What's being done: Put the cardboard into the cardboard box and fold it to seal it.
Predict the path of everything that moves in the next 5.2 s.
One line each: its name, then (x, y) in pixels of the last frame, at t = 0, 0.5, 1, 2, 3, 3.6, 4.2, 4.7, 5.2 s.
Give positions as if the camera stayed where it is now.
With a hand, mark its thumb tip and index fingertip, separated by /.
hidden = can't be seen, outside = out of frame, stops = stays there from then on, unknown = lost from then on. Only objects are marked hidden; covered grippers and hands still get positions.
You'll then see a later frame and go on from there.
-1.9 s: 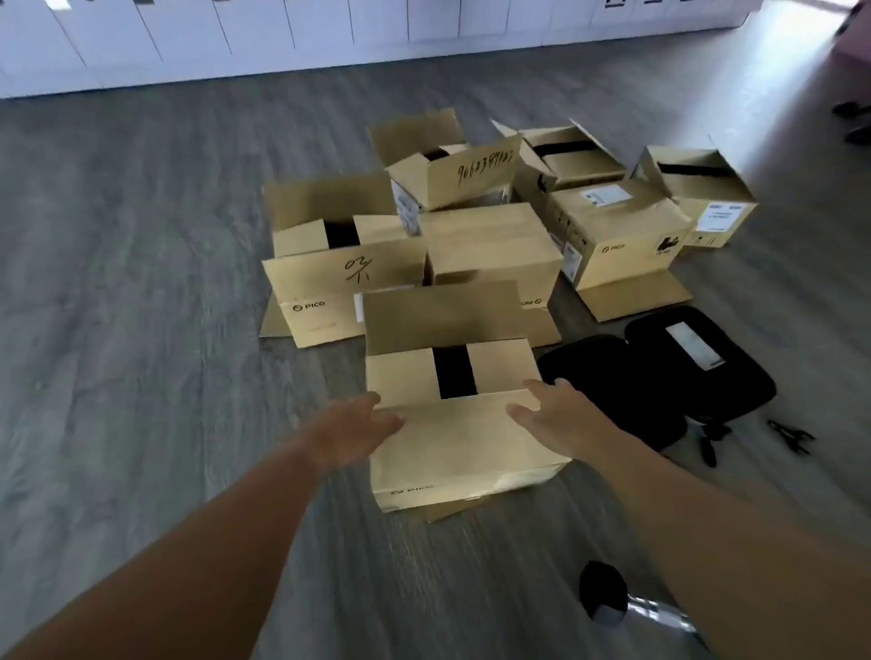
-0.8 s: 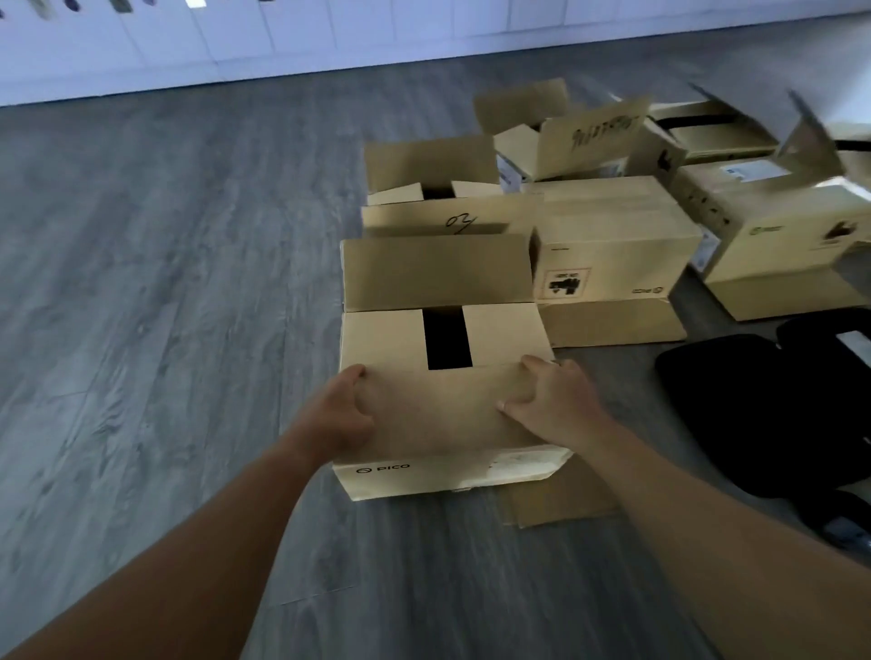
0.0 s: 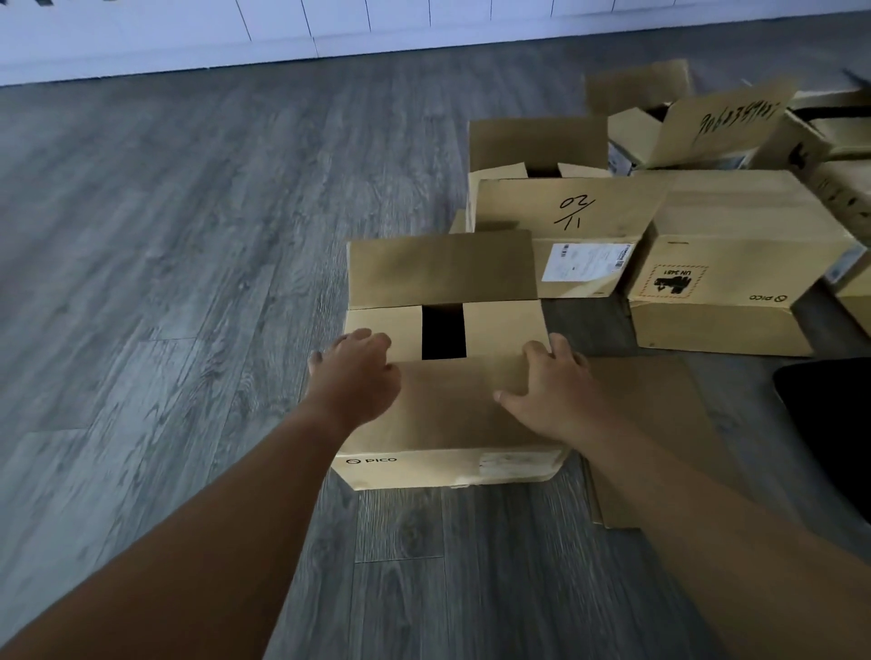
brown PICO cardboard box: (445, 381) (450, 381) (446, 398) (446, 376) (419, 381) (411, 371) stops
flat cardboard sheet: (653, 429) (653, 429) (653, 429) (653, 429) (653, 429) (653, 429) (645, 442) (664, 467) (712, 441)
left hand: (387, 361)/(386, 357) (382, 374)/(379, 378) (431, 440)/(435, 380) (363, 383)/(354, 382) (368, 455)/(326, 372) (645, 430)/(637, 422) (603, 491)/(587, 471) (623, 496)/(615, 475) (669, 468)/(669, 432)
right hand: (494, 389)/(524, 353) (524, 350)/(552, 378) (465, 482)/(472, 451) (520, 410)/(525, 357) (498, 418)/(532, 370) (681, 432)/(687, 417) (712, 498)/(710, 495) (721, 499)/(731, 499) (781, 465)/(803, 460)

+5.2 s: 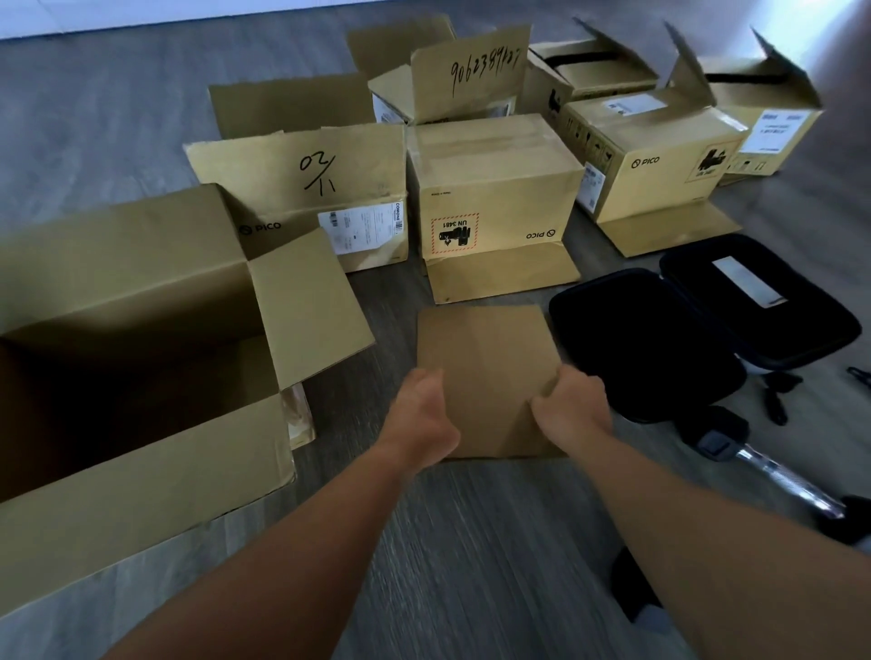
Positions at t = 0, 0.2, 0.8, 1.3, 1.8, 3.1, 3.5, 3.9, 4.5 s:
brown PICO cardboard box: (143, 388) (143, 388) (143, 388) (143, 388) (143, 388) (156, 402) (154, 393) (147, 375) (219, 404)
flat cardboard sheet: (490, 381) (511, 336) (324, 293) (111, 428) (129, 402) hidden hidden hidden hidden
left hand: (441, 421)/(443, 385) (475, 404)/(470, 351) (335, 398)/(289, 323) (138, 514)/(133, 512) (99, 502)/(93, 493) outside outside outside (70, 502)/(59, 471)
right hand: (539, 387)/(559, 377) (569, 344)/(582, 321) (374, 293)/(378, 253) (181, 425)/(181, 385) (190, 498)/(171, 426) (265, 401)/(261, 348) (313, 419)/(266, 381) (250, 368)/(270, 368) (308, 382)/(330, 344)

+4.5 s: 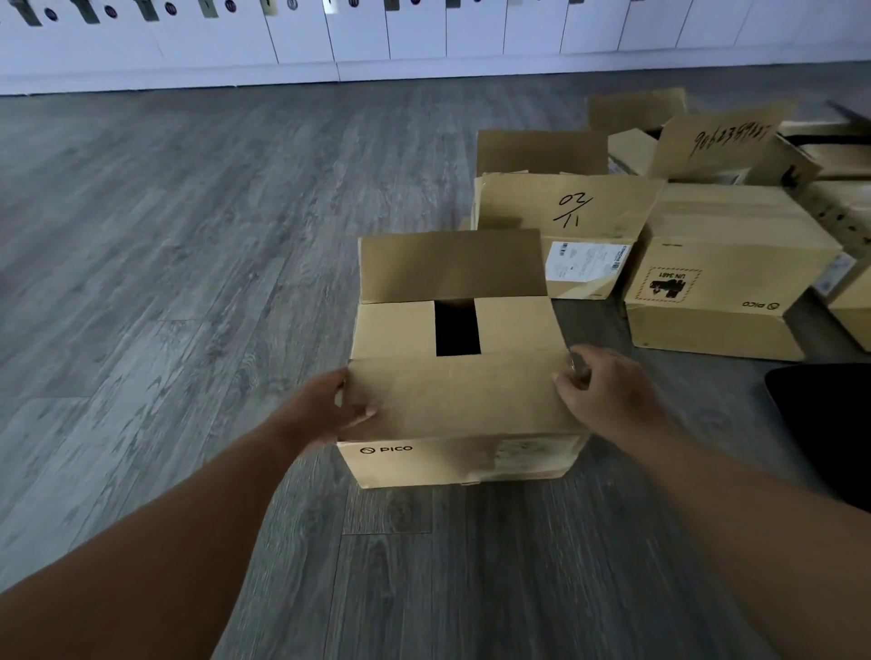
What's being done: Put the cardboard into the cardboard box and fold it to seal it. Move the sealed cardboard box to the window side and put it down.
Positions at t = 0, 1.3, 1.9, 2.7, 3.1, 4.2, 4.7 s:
brown PICO cardboard box: (460, 374) (519, 408) (520, 408) outside hidden outside outside
left hand: (375, 409)/(363, 386) (423, 400)/(418, 368) (444, 398)/(428, 362) outside unknown
right hand: (554, 375)/(573, 350) (592, 391)/(603, 360) (575, 388)/(592, 356) outside unknown

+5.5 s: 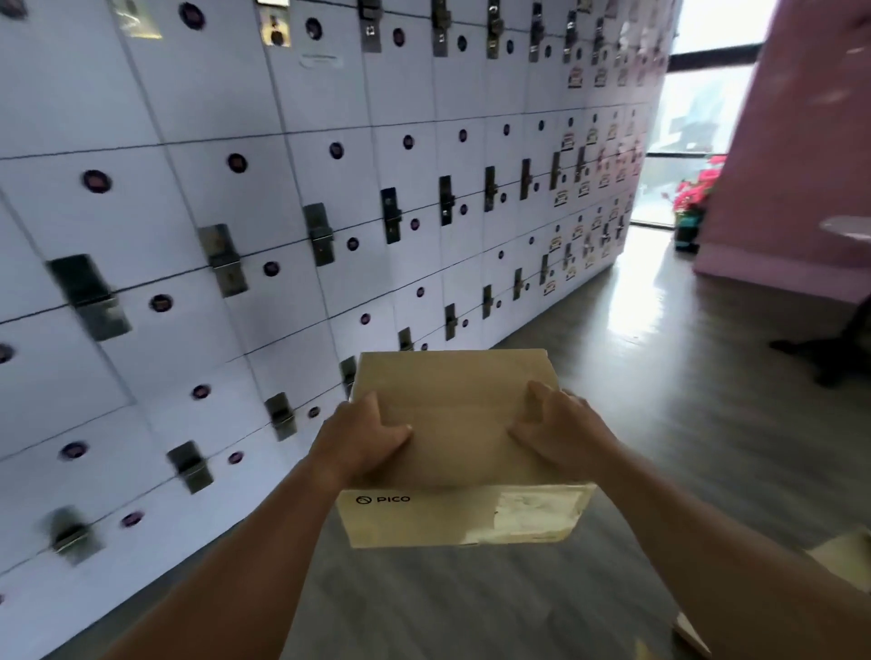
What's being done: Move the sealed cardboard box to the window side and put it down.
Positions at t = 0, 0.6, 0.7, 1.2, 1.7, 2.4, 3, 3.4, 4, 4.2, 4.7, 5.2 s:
brown PICO cardboard box: (463, 446) (573, 314) (588, 293) (606, 245) (646, 219) (666, 194) (687, 182) (681, 175) (678, 169) (680, 166) (670, 160) (663, 160)
left hand: (415, 414)/(391, 400) (549, 293)/(533, 288) (563, 278)/(548, 274) (588, 231)/(576, 228) (631, 209)/(622, 207) (653, 184)/(646, 184) (676, 175)/(669, 175) (671, 169)/(663, 169) (669, 163)/(663, 164) (671, 161)/(664, 161) (661, 157)/(654, 158) (655, 156)/(650, 158)
right hand: (514, 416)/(529, 404) (607, 302)/(618, 302) (619, 285)/(630, 285) (631, 236)/(643, 235) (667, 213)/(679, 214) (682, 187)/(691, 187) (700, 175)/(707, 175) (693, 169)/(698, 170) (690, 164)/(694, 165) (690, 161)/(694, 162) (679, 158)/(682, 158) (671, 157)/(674, 157)

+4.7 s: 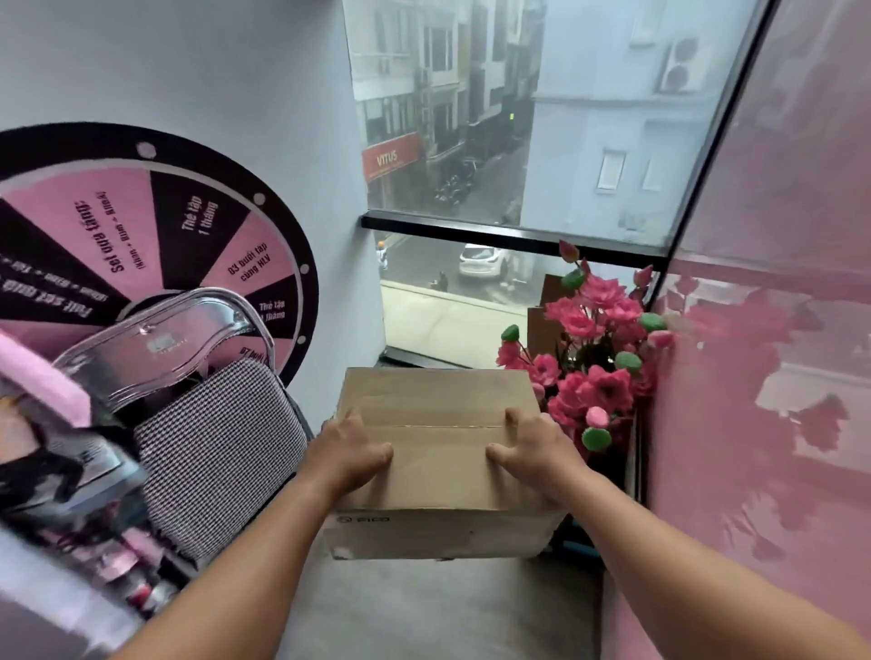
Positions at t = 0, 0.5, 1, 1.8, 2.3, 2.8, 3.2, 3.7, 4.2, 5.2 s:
brown PICO cardboard box: (441, 463) (435, 338) (415, 282) (409, 346) (407, 370) (402, 361) (404, 359) (404, 359) hidden hidden
left hand: (389, 447)/(363, 420) (403, 323)/(387, 322) (388, 275)/(380, 275) (390, 345)/(383, 338) (381, 368)/(381, 358) (380, 360)/(378, 354) (397, 322)/(395, 320) (436, 250)/(433, 251) (521, 230)/(518, 236) (650, 506)/(693, 528)
right hand: (487, 448)/(505, 423) (464, 323)/(476, 314) (438, 275)/(446, 272) (425, 349)/(433, 343) (421, 375)/(428, 370) (418, 364)/(424, 359) (434, 325)/(441, 331) (469, 259)/(484, 266) (554, 250)/(576, 261) (598, 594)/outside

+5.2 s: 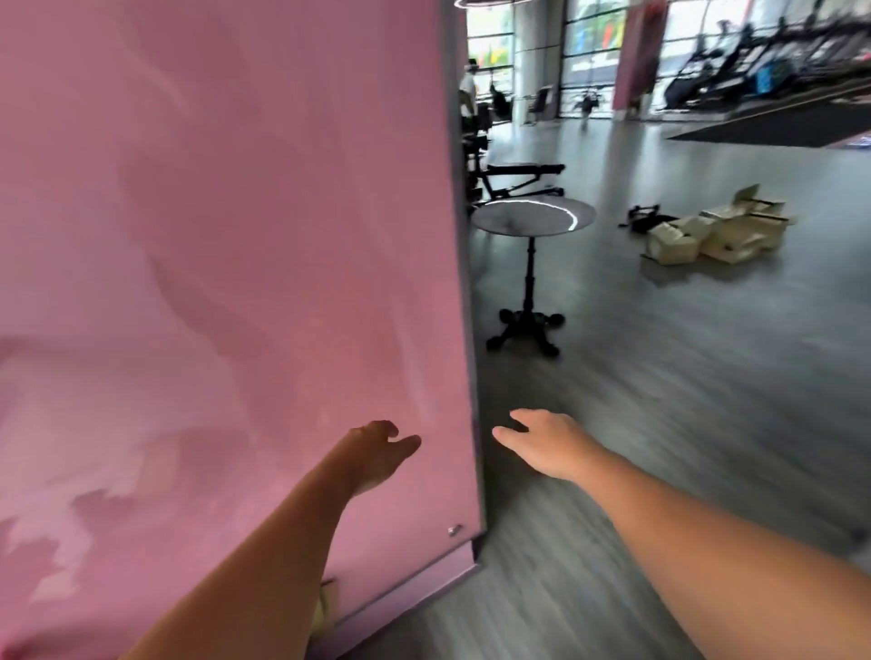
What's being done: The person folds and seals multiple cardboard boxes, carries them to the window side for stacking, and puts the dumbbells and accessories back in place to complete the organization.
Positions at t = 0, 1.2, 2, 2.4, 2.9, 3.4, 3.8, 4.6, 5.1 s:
left hand: (417, 435)/(396, 431) (692, 267)/(673, 274) (770, 197)/(753, 207) (821, 180)/(803, 188) (833, 158)/(819, 164) (847, 146)/(838, 150) outside/(869, 128) outside/(865, 123) (842, 120)/(831, 127)
right hand: (496, 427)/(512, 410) (752, 275)/(773, 284) (816, 195)/(832, 202) (865, 178)/outside outside outside outside outside (868, 110)/(865, 114)

